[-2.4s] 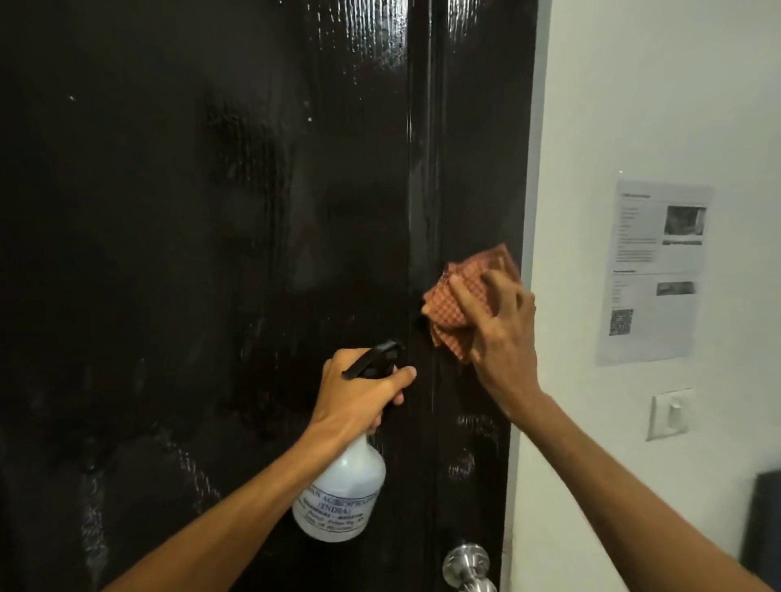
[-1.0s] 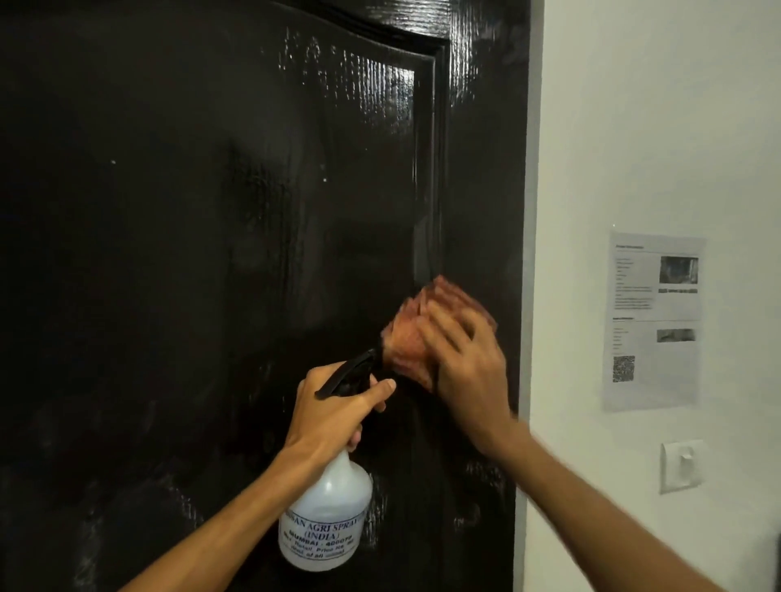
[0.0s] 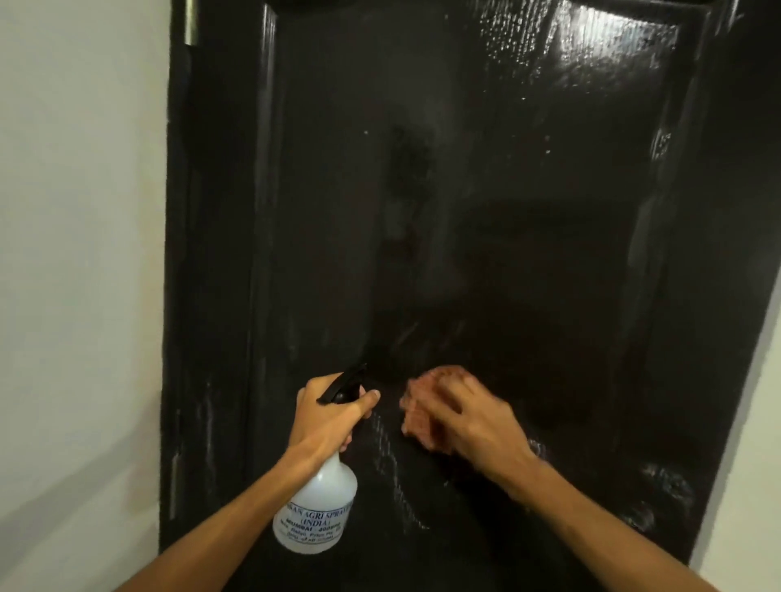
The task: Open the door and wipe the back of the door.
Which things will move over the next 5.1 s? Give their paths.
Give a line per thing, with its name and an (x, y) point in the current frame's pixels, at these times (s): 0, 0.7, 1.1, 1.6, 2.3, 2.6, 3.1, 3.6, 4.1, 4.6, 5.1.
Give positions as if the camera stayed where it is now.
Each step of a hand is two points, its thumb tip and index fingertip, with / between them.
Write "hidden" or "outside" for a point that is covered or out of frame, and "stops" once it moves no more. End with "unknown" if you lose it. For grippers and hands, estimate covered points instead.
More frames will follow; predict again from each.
white spray bottle with black trigger: (321, 482) (193, 488) (149, 514) (115, 541) (105, 581) (143, 548) (198, 538) (276, 559) (372, 570) (429, 581) (425, 582)
orange checkered cloth: (433, 405) (309, 365) (271, 376) (198, 403) (187, 370) (242, 406) (319, 365) (405, 423) (477, 497) (526, 529) (541, 448)
left hand: (374, 390)/(366, 404) (244, 400)/(238, 410) (195, 424)/(187, 435) (159, 446)/(154, 439) (153, 486)/(150, 485) (187, 458)/(180, 458) (243, 450)/(238, 454) (320, 472)/(314, 479) (413, 488)/(408, 496) (470, 498)/(465, 506) (463, 494)/(460, 509)
right hand: (441, 428)/(420, 390) (301, 393)/(282, 362) (267, 409)/(244, 381) (203, 440)/(179, 418) (187, 390)/(178, 369) (237, 430)/(226, 418) (318, 385)/(309, 363) (412, 447)/(391, 415) (493, 525)/(467, 486) (524, 558)/(516, 511) (552, 462)/(537, 429)

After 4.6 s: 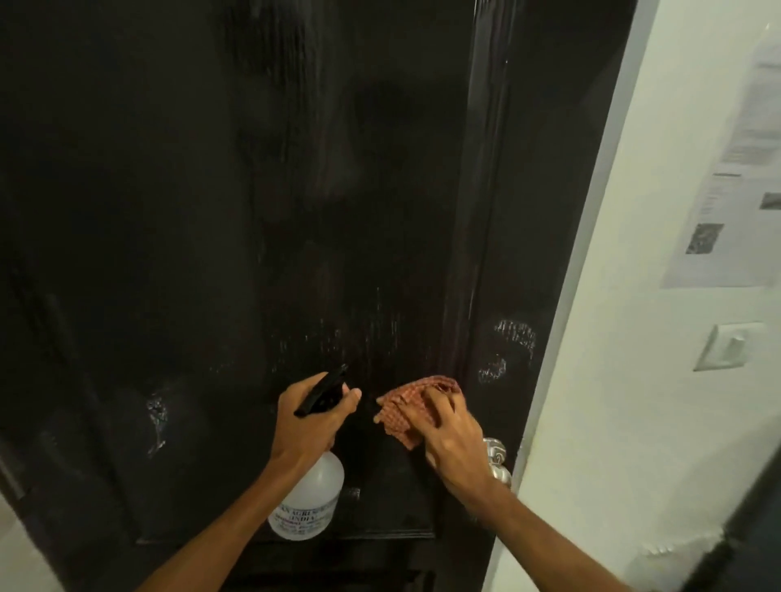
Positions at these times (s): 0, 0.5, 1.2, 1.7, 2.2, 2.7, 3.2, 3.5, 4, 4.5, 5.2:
white spray bottle with black trigger: (315, 478) (308, 481) (130, 523) outside outside outside outside outside outside outside outside
orange checkered cloth: (415, 406) (419, 330) (251, 411) (161, 401) (48, 342) (18, 377) (35, 420) (29, 409) (64, 509) (116, 559) (71, 434)
left hand: (354, 393)/(348, 402) (345, 391)/(342, 406) (173, 416)/(163, 424) (61, 436)/(42, 433) (11, 445)/(5, 443) outside (13, 535)/(2, 547) (20, 553)/(3, 557) (20, 589)/(9, 580) outside (36, 567)/(30, 555)
right hand: (416, 430)/(403, 393) (431, 342)/(413, 313) (257, 445)/(233, 407) (163, 437)/(138, 400) (63, 369)/(24, 333) (16, 406)/(1, 383) (42, 450)/(15, 442) (37, 435)/(13, 416) (72, 537)/(38, 539) outside/(118, 591) (81, 463)/(53, 443)

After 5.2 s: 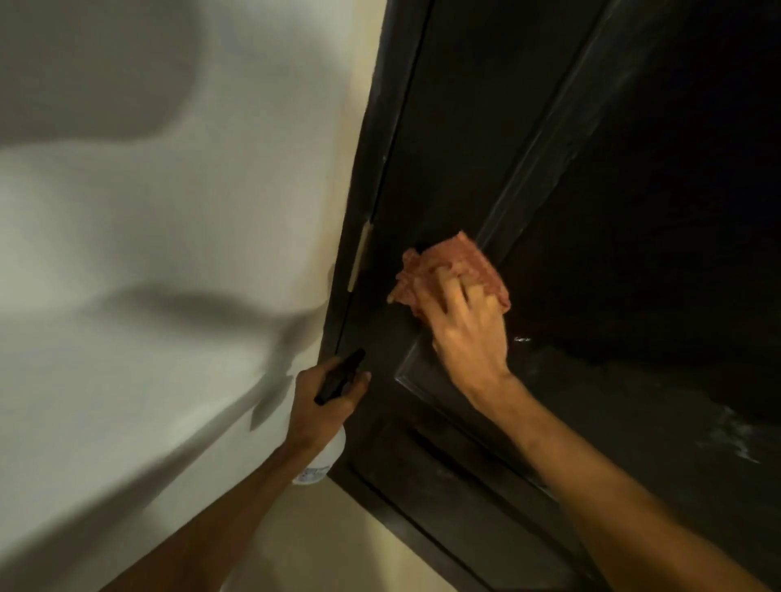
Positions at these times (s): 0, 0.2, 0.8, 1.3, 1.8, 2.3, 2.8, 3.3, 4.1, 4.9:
white spray bottle with black trigger: (326, 448) (348, 456) (318, 415) (469, 497) outside outside outside outside outside outside
orange checkered cloth: (447, 273) (445, 361) (401, 251) (695, 359) outside outside outside outside outside outside
left hand: (369, 376)/(366, 361) (389, 382)/(387, 372) (350, 335)/(346, 339) (528, 415)/(535, 420) outside outside outside outside outside outside
right hand: (442, 309)/(429, 272) (435, 388)/(428, 359) (398, 282)/(382, 251) (685, 401)/(698, 346) outside outside outside outside outside outside

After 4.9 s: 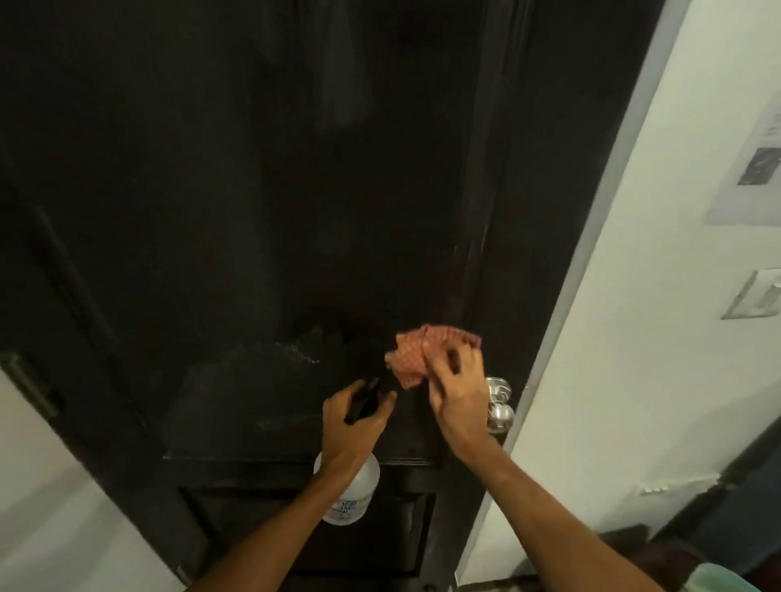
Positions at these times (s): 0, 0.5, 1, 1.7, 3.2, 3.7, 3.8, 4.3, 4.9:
white spray bottle with black trigger: (358, 476) (290, 500) (191, 516) (91, 578) (329, 518) (336, 513) (336, 504) (310, 532) (246, 549)
orange checkered cloth: (427, 350) (371, 406) (278, 374) (190, 437) (412, 421) (404, 443) (405, 418) (403, 419) (326, 426)
left hand: (390, 395)/(387, 402) (317, 413)/(315, 420) (217, 429)/(213, 435) (127, 485)/(121, 481) (376, 450)/(365, 462) (374, 447)/(371, 450) (371, 439)/(367, 442) (350, 462)/(345, 470) (282, 478)/(279, 468)
right hand: (430, 372)/(430, 340) (382, 431)/(366, 400) (297, 396)/(268, 368) (193, 463)/(169, 447) (415, 436)/(421, 414) (404, 456)/(410, 431) (403, 428)/(408, 405) (409, 430)/(411, 410) (325, 442)/(322, 423)

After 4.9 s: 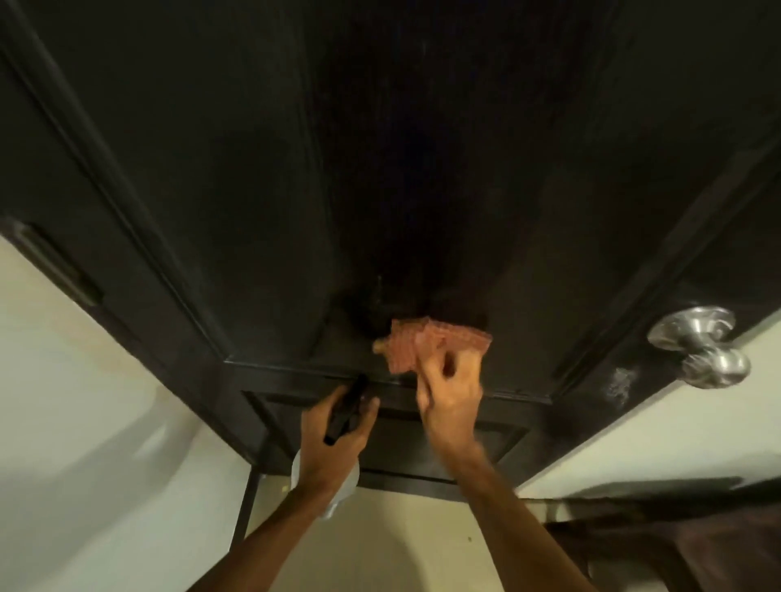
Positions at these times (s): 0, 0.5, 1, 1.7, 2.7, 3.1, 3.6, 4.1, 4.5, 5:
white spray bottle with black trigger: (338, 477) (286, 471) (274, 474) (381, 474) (485, 451) (458, 461) (451, 454) (396, 454) (303, 437) (234, 472)
orange checkered cloth: (430, 343) (368, 379) (414, 385) (452, 393) (606, 381) (549, 380) (586, 313) (495, 313) (375, 271) (329, 353)
left hand: (375, 399)/(372, 388) (322, 398)/(318, 390) (307, 405)/(304, 398) (414, 413)/(408, 410) (524, 396)/(520, 401) (493, 406)/(495, 411) (489, 396)/(487, 394) (431, 374)/(411, 370) (327, 355)/(321, 349) (258, 382)/(253, 382)
right hand: (426, 361)/(424, 338) (356, 390)/(350, 378) (385, 397)/(391, 380) (461, 410)/(457, 385) (610, 395)/(631, 377) (548, 390)/(554, 375) (596, 324)/(616, 301) (487, 331)/(496, 302) (378, 289)/(361, 260) (309, 361)/(313, 355)

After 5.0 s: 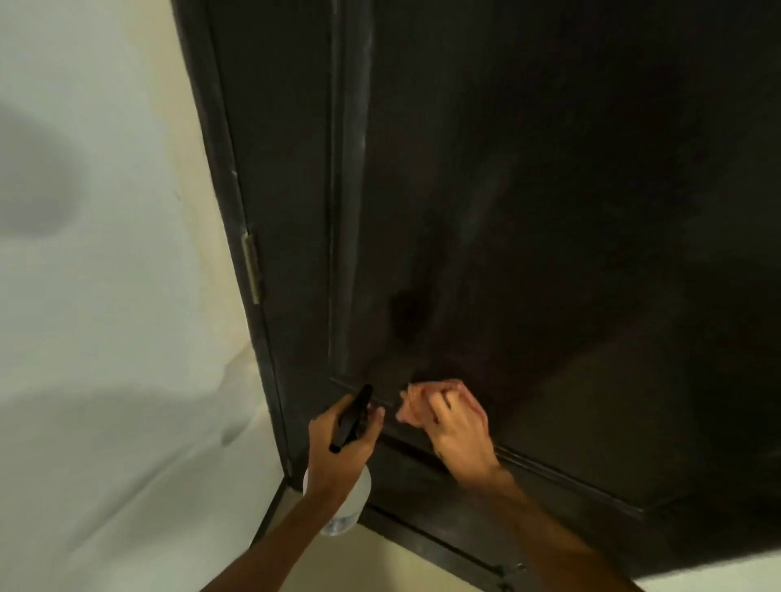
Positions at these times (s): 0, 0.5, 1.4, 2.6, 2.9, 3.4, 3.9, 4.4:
white spray bottle with black trigger: (348, 491) (278, 458) (246, 447) (290, 327) (280, 293) (263, 344) (243, 386) (227, 220)
orange checkered cloth: (437, 400) (351, 355) (331, 367) outside outside (332, 134) (341, 270) outside
left hand: (379, 412)/(378, 411) (302, 384)/(295, 386) (265, 372)/(262, 377) (314, 211)/(313, 228) (311, 186)/(302, 198) (283, 249)/(281, 249) (269, 294)/(263, 287) (265, 77)/(257, 93)
right hand: (420, 404)/(419, 398) (340, 380)/(329, 363) (314, 393)/(300, 370) outside outside (318, 172)/(303, 143) (336, 318)/(320, 290) outside

